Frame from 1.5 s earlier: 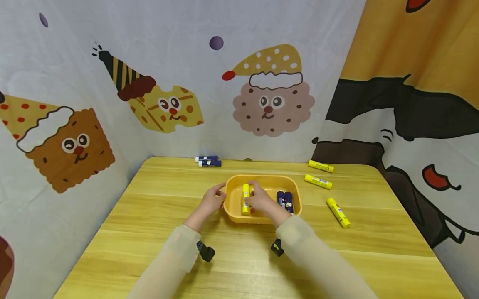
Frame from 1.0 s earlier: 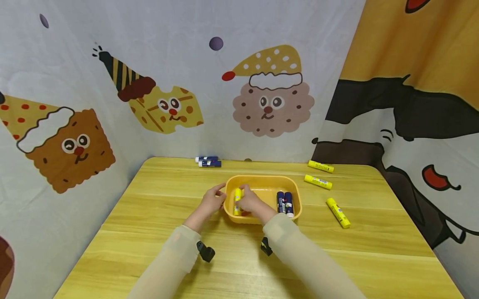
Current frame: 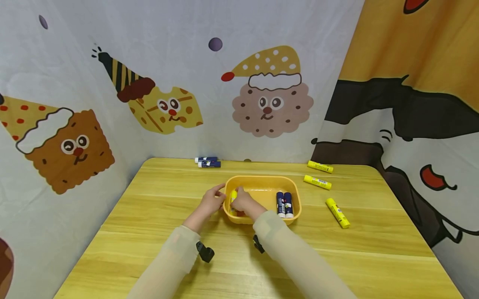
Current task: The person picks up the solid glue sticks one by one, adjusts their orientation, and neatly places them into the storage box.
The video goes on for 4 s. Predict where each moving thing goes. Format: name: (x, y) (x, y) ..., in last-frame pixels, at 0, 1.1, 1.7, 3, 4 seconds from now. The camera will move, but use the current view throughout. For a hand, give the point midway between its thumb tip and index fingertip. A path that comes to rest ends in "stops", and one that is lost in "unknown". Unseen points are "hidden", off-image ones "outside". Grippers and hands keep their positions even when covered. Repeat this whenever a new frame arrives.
right hand: (234, 199) (238, 197) (260, 179) (327, 195) (333, 207)

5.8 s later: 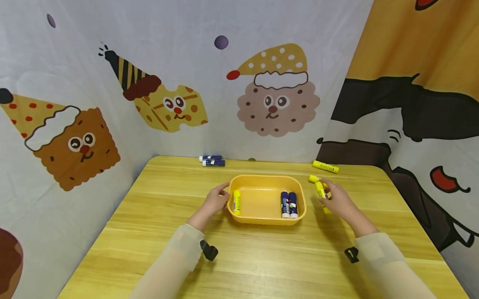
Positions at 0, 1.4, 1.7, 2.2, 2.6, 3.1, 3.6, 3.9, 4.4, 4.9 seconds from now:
yellow glue stick: (323, 197) (283, 194) (276, 196) (263, 200) (254, 200) (248, 201) (246, 202) stops
right hand: (322, 190) (282, 185) (276, 187) (262, 191) (253, 194) (248, 194) stops

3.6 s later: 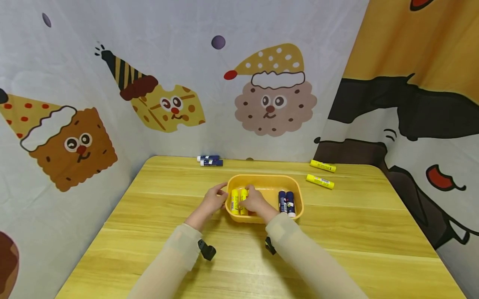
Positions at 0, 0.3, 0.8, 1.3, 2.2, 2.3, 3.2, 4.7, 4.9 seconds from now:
right hand: (243, 196) (243, 197) (243, 197) (244, 197) (247, 188) (249, 186) (279, 175) (314, 178) (314, 179)

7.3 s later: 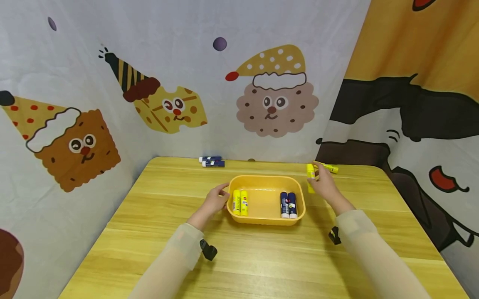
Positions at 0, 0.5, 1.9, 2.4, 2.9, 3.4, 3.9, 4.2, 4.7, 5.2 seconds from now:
yellow glue stick: (311, 178) (300, 180) (262, 200) (256, 202) (253, 203) stops
right hand: (313, 170) (303, 172) (263, 192) (256, 196) (252, 197) (251, 198) (250, 196) (252, 191) (262, 181) (278, 171)

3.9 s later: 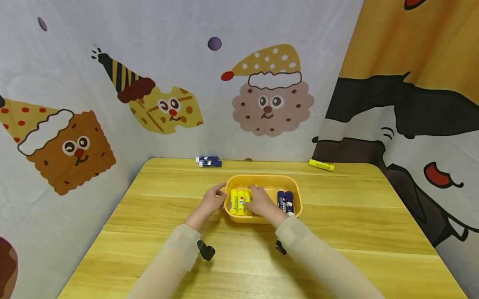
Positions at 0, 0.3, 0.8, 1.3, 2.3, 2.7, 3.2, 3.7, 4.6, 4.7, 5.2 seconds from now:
yellow glue stick: (322, 165) (322, 165) (322, 165) (322, 165) (322, 165) (322, 165) (319, 164) (318, 166) (314, 171) stops
right hand: (247, 195) (249, 190) (259, 181) (274, 170) (305, 164) (311, 167) (316, 167) stops

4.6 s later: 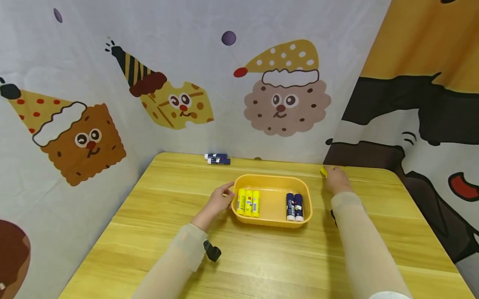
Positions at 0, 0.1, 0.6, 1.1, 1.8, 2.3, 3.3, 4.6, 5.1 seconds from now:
yellow glue stick: (327, 174) (327, 175) (329, 177) (326, 180) (319, 181) (302, 186) (273, 200) (264, 205) (264, 205)
right hand: (329, 172) (329, 172) (331, 173) (327, 173) (322, 172) (305, 178) (275, 192) (263, 200) (264, 199)

